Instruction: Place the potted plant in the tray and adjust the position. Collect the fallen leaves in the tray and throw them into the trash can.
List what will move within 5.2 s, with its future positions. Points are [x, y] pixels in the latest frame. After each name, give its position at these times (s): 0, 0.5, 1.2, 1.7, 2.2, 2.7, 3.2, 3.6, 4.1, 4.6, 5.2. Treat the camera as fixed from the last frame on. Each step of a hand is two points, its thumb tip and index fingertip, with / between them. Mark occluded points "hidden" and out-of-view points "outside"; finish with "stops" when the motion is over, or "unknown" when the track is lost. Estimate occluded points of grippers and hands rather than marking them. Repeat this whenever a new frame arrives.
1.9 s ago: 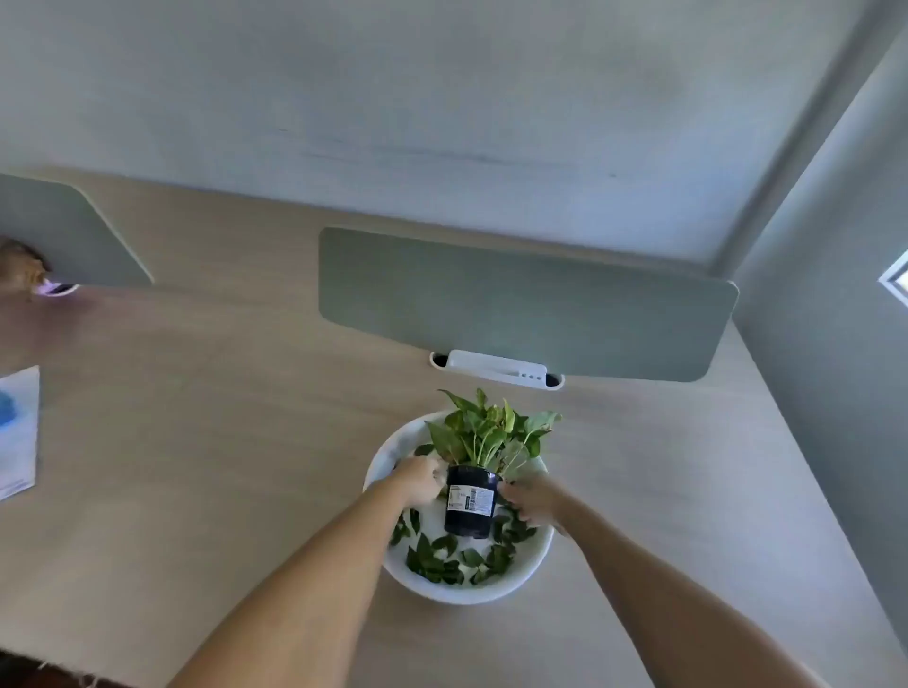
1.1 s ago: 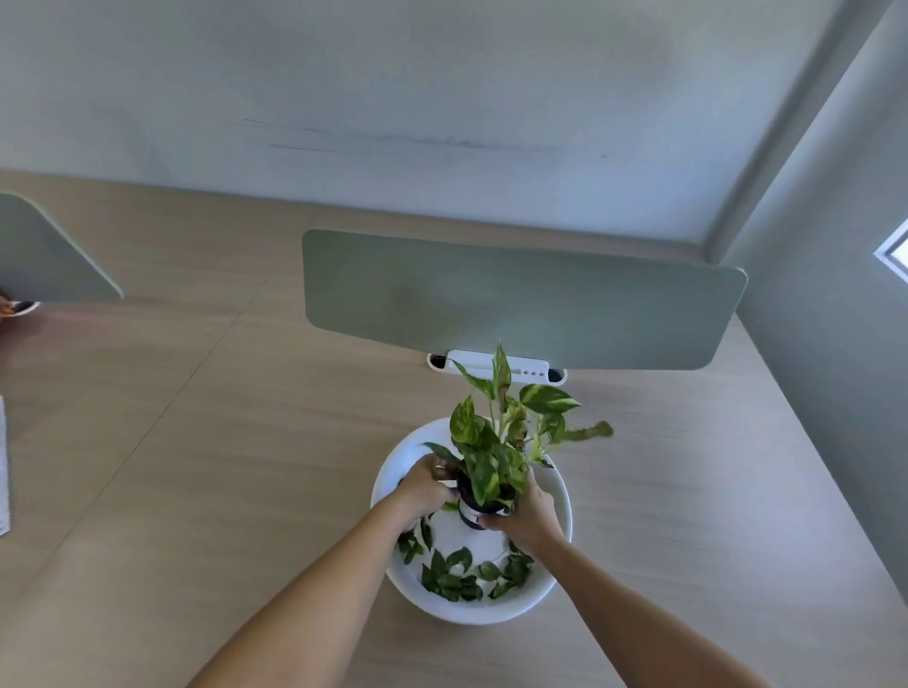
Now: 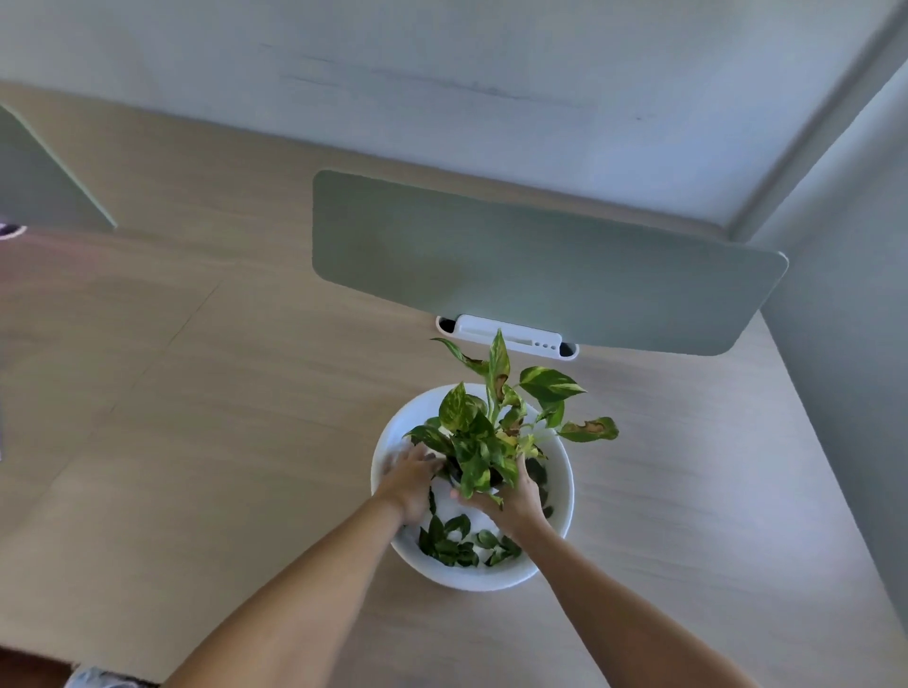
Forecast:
bunch of green leaves: [423, 498] [432, 493] [429, 502] [458, 494] [672, 653] outside outside hidden hidden hidden hidden
bunch of green leaves: [502, 549] [502, 549] [507, 521] [517, 511] outside outside outside hidden hidden hidden hidden
left hand: [419, 492]/[444, 459] [414, 484]/[418, 491] [423, 501]/[421, 513] [454, 509]/[448, 497] [665, 665]/[672, 654] outside outside outside outside [467, 542]/[470, 533] [449, 548]/[452, 501]
right hand: [448, 495]/[494, 446] [452, 483]/[490, 454] [520, 524]/[511, 526] [516, 512]/[525, 509] [725, 682]/[736, 681] outside outside outside outside [602, 562]/[599, 555] [502, 550]/[502, 455]

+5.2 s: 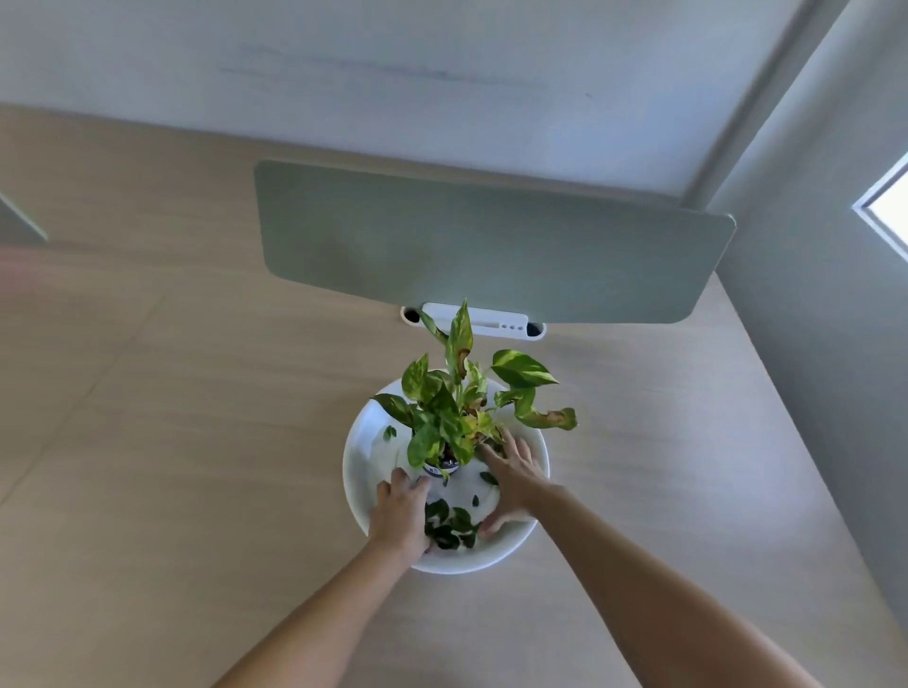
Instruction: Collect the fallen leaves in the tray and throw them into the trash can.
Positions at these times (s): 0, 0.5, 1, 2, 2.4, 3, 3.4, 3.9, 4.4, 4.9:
bunch of green leaves: [437, 522] [423, 513] [489, 531] outside outside hidden hidden hidden hidden hidden
bunch of green leaves: [494, 451] [483, 513] [566, 539] outside outside hidden hidden hidden hidden hidden
left hand: [428, 536]/[428, 489] [428, 520]/[432, 512] [503, 536]/[498, 522] outside outside outside [674, 668]/[674, 654] [385, 480]/[401, 484] [416, 425]/[422, 437] [394, 463]/[409, 438]
right hand: [481, 533]/[476, 438] [498, 516]/[484, 516] [561, 538]/[569, 530] outside outside outside [735, 666]/[731, 649] [516, 498]/[517, 488] [505, 471]/[489, 452] [488, 516]/[471, 489]

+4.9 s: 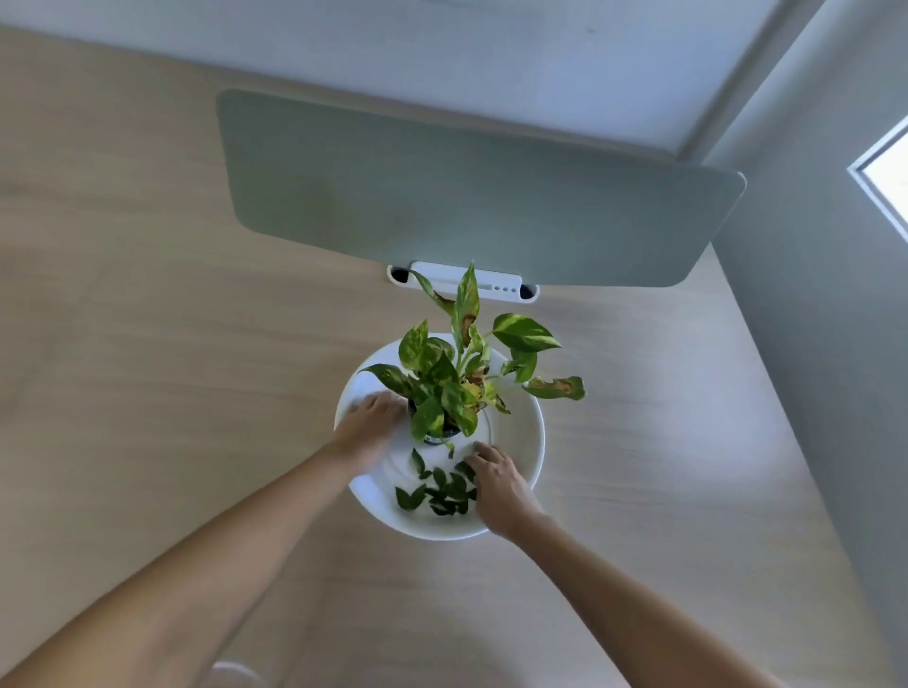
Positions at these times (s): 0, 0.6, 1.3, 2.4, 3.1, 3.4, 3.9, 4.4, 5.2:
bunch of green leaves: [448, 491] [446, 491] [450, 490] [727, 674] outside outside outside hidden hidden
small green leaves: hidden hidden hidden [423, 487] [423, 487] [423, 487] [423, 487] [423, 487] [397, 486]
left hand: [386, 432]/[401, 405] [421, 511]/[409, 445] [397, 483]/[401, 484] outside outside outside [711, 669]/[709, 670] [406, 474]/[411, 471] [389, 464]/[384, 472]
right hand: [484, 483]/[466, 456] [456, 507]/[471, 468] [467, 500]/[444, 490] outside outside outside [802, 679]/[789, 661] [548, 503]/[542, 497] [446, 510]/[450, 504]

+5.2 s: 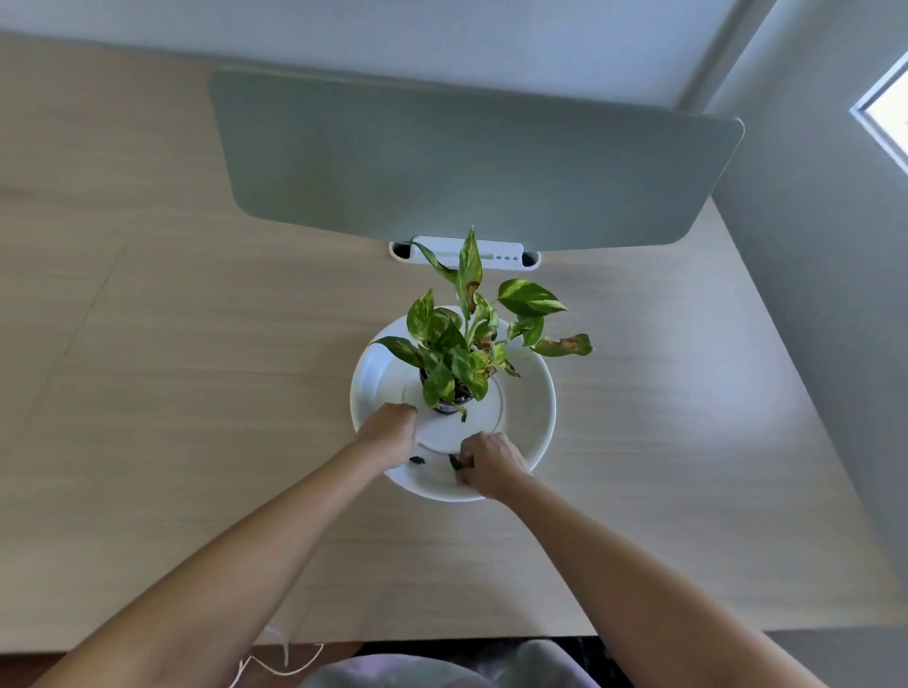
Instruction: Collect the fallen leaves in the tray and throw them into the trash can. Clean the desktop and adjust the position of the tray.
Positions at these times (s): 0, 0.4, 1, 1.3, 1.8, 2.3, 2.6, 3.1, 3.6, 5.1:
small green leaves: [416, 451] [425, 453] [432, 416] [538, 471] outside outside hidden hidden hidden hidden
single green leaf: [455, 462] [468, 440] [500, 423] [596, 469] outside outside outside hidden hidden hidden
tiny leaf scrap: hidden hidden hidden hidden hidden hidden hidden hidden [480, 493] [569, 511]
left hand: [407, 431]/[403, 438] [408, 463]/[416, 463] [438, 416]/[433, 424] [544, 463]/[542, 469] outside [704, 687]/[693, 681] [716, 682]/[719, 687] [765, 617]/[764, 619] [461, 447]/[478, 459] [561, 511]/[552, 511]
right hand: [465, 472]/[468, 466] [470, 452]/[476, 451] [498, 437]/[505, 441] [588, 484]/[597, 492] outside outside outside [776, 615]/[776, 619] [549, 485]/[540, 489] [700, 556]/[700, 538]

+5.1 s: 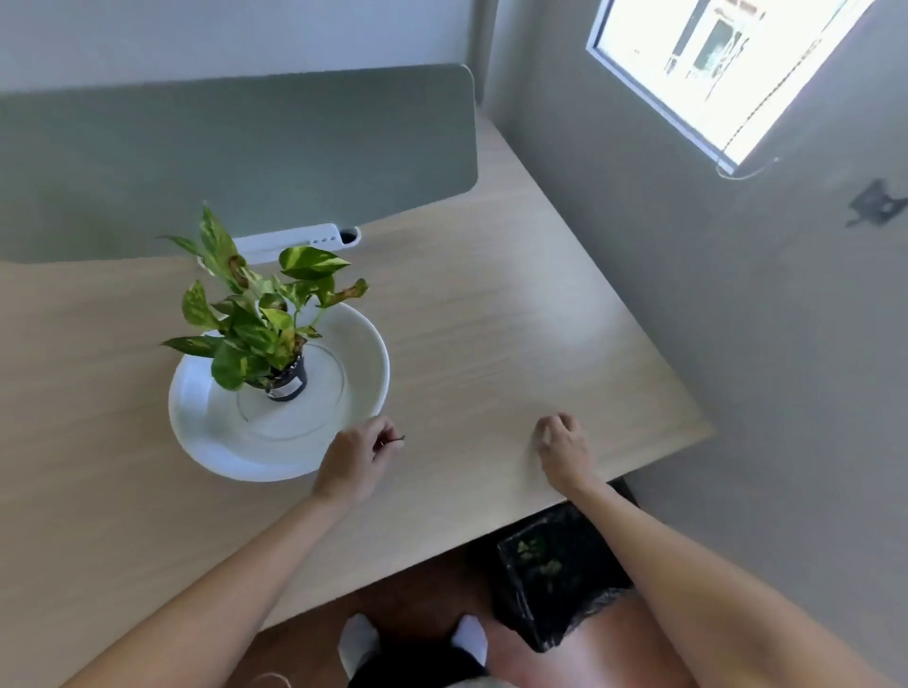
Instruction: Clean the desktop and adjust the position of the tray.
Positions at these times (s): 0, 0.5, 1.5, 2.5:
potted plant in black pot: [265, 333] [265, 333] [265, 333] [268, 294]
round white tray: [279, 390] [279, 390] [279, 390] [301, 346]
tiny leaf scrap: [397, 440] [599, 549] hidden hidden
left hand: [399, 445]/[391, 447] [588, 552]/[587, 554] [475, 457]/[483, 446] [219, 401]/[219, 385]
right hand: [542, 442]/[543, 428] [593, 446]/[596, 408] [582, 429]/[575, 411] [365, 384]/[353, 386]

